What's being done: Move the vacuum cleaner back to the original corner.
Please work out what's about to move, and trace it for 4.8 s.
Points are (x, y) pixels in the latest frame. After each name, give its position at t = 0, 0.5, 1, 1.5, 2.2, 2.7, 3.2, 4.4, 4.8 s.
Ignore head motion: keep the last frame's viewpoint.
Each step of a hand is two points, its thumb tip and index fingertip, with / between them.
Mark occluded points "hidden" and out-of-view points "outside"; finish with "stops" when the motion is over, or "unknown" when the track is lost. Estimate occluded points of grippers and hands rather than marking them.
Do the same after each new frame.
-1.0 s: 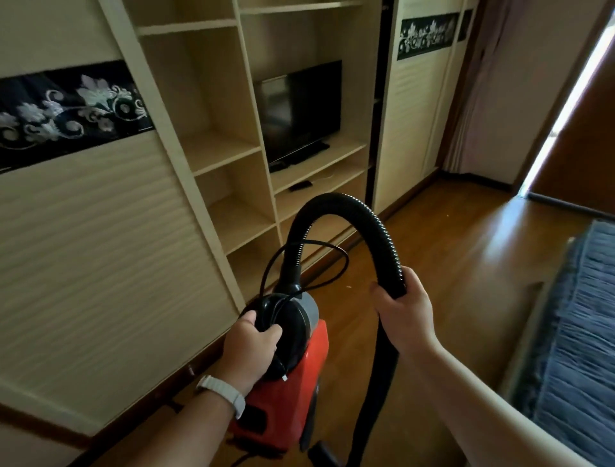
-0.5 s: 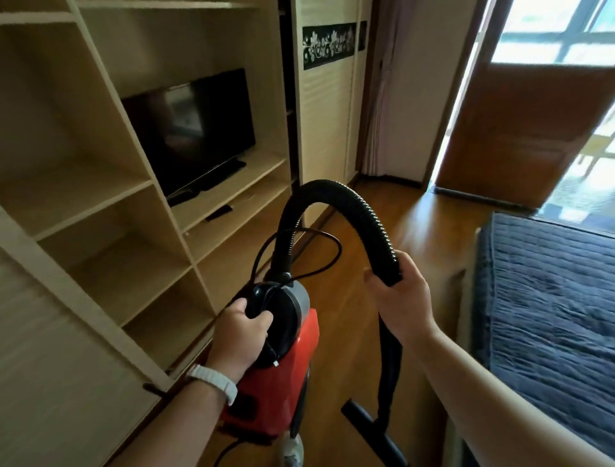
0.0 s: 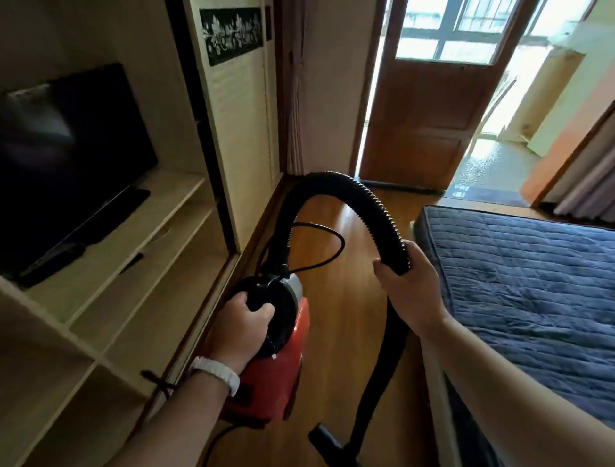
red and black vacuum cleaner with hose: (268, 345) (282, 240) (294, 176) (302, 148) (331, 121) (368, 104) (378, 100) (439, 84) (465, 92)
left hand: (265, 311)/(264, 320) (278, 222)/(278, 225) (289, 167)/(289, 170) (302, 143)/(301, 145) (333, 118)/(331, 120) (368, 100)/(367, 102) (381, 97)/(381, 99) (444, 84)/(444, 85) (472, 92)/(472, 93)
right hand: (376, 263)/(386, 254) (354, 191)/(361, 186) (353, 143)/(358, 136) (351, 122)/(357, 119) (375, 101)/(378, 101) (406, 89)/(408, 88) (414, 87)/(417, 87) (475, 76)/(477, 76) (504, 84)/(506, 83)

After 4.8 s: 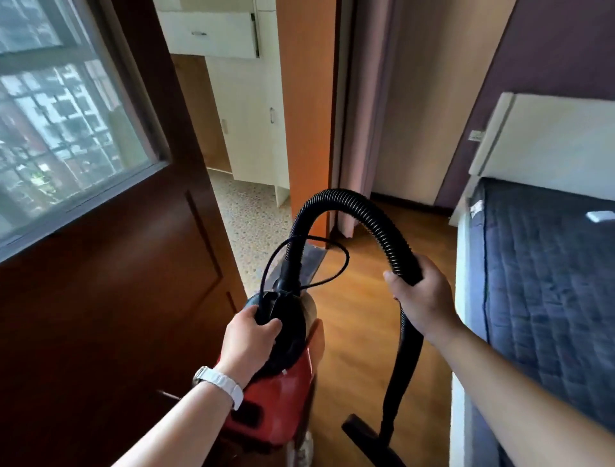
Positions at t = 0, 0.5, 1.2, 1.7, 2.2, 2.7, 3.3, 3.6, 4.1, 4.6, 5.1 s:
red and black vacuum cleaner with hose: (278, 364) (311, 232) (384, 175) (396, 153) (400, 126) (416, 122) (436, 133) (428, 157) (418, 189) (411, 202) (416, 208)
left hand: (274, 323)/(275, 321) (317, 219)/(315, 222) (379, 168)/(380, 167) (393, 147)/(394, 147) (404, 125)/(403, 125) (417, 121)/(417, 120) (432, 135)/(433, 134) (424, 161)/(426, 159) (416, 193)/(417, 191) (410, 203)/(411, 201) (417, 207)/(418, 207)
right hand: (384, 273)/(396, 272) (409, 194)/(415, 193) (448, 145)/(455, 143) (452, 125)/(457, 122) (454, 107)/(458, 105) (463, 105)/(467, 104) (466, 122)/(470, 120) (456, 138)/(460, 138) (441, 166)/(445, 163) (445, 186)/(449, 184) (448, 188)/(450, 187)

